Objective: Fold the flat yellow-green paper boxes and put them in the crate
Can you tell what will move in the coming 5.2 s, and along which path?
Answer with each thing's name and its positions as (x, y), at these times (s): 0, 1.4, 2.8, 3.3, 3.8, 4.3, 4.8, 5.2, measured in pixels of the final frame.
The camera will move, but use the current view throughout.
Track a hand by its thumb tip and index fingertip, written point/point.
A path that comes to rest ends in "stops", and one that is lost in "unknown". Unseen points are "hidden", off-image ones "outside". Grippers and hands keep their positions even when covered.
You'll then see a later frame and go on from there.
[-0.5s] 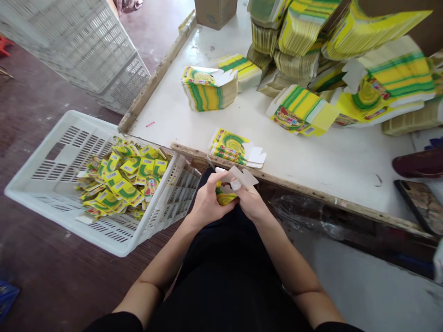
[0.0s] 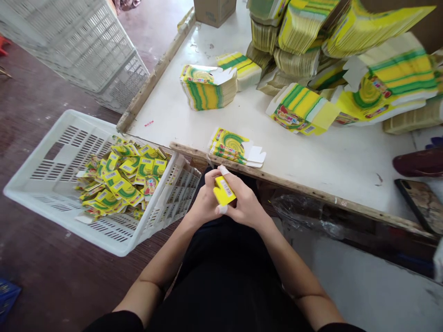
right hand: (215, 203)/(216, 168) (215, 199)/(210, 177) (216, 198)/(211, 184) (218, 198)/(212, 185) (218, 198)/(213, 187) (218, 198)/(213, 190) (218, 198)/(213, 190) (219, 201)/(215, 198)

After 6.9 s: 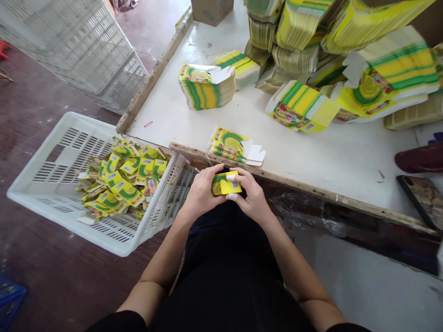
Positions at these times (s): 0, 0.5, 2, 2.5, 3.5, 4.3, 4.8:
yellow-green paper box: (226, 184) (223, 180) (171, 168) (120, 166) stops
yellow-green paper box: (234, 145) (234, 145) (234, 145) (227, 141) (200, 180) (211, 178) (222, 184)
left hand: (226, 193)/(223, 167) (223, 188)/(221, 171) (180, 177)/(161, 164) (212, 181)/(204, 166) (204, 199)/(201, 174) (187, 172)/(194, 159) (231, 199)/(221, 180)
right hand: (226, 192)/(225, 179) (226, 187)/(229, 162) (229, 169)/(231, 152) (237, 157)/(237, 149) (208, 195)/(212, 185) (226, 182)/(221, 185) (232, 184)/(237, 162)

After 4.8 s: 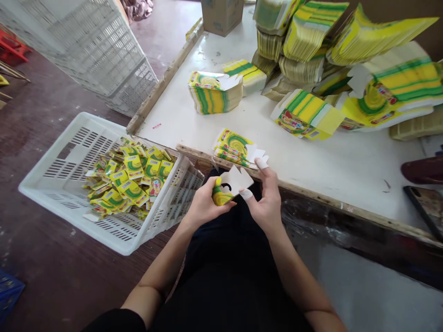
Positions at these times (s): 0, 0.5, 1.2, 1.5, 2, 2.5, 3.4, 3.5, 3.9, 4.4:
left hand: (236, 202)/(227, 184) (238, 201)/(235, 183) (224, 197)/(223, 181) stops
right hand: (239, 188)/(244, 166) (234, 185)/(222, 172) (235, 190)/(232, 169) (233, 192)/(222, 185) (230, 194)/(222, 180) (231, 194)/(222, 187) (231, 194)/(222, 185) (231, 193)/(223, 187) (231, 194)/(223, 189) (228, 195)/(221, 189)

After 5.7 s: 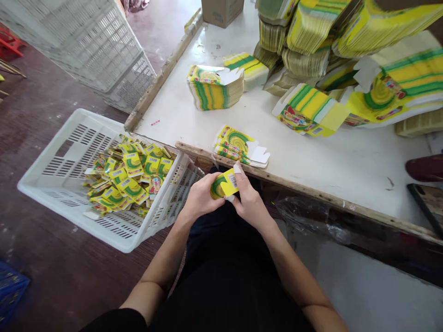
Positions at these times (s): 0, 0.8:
right hand: (230, 192)/(236, 163) (232, 193)/(223, 191)

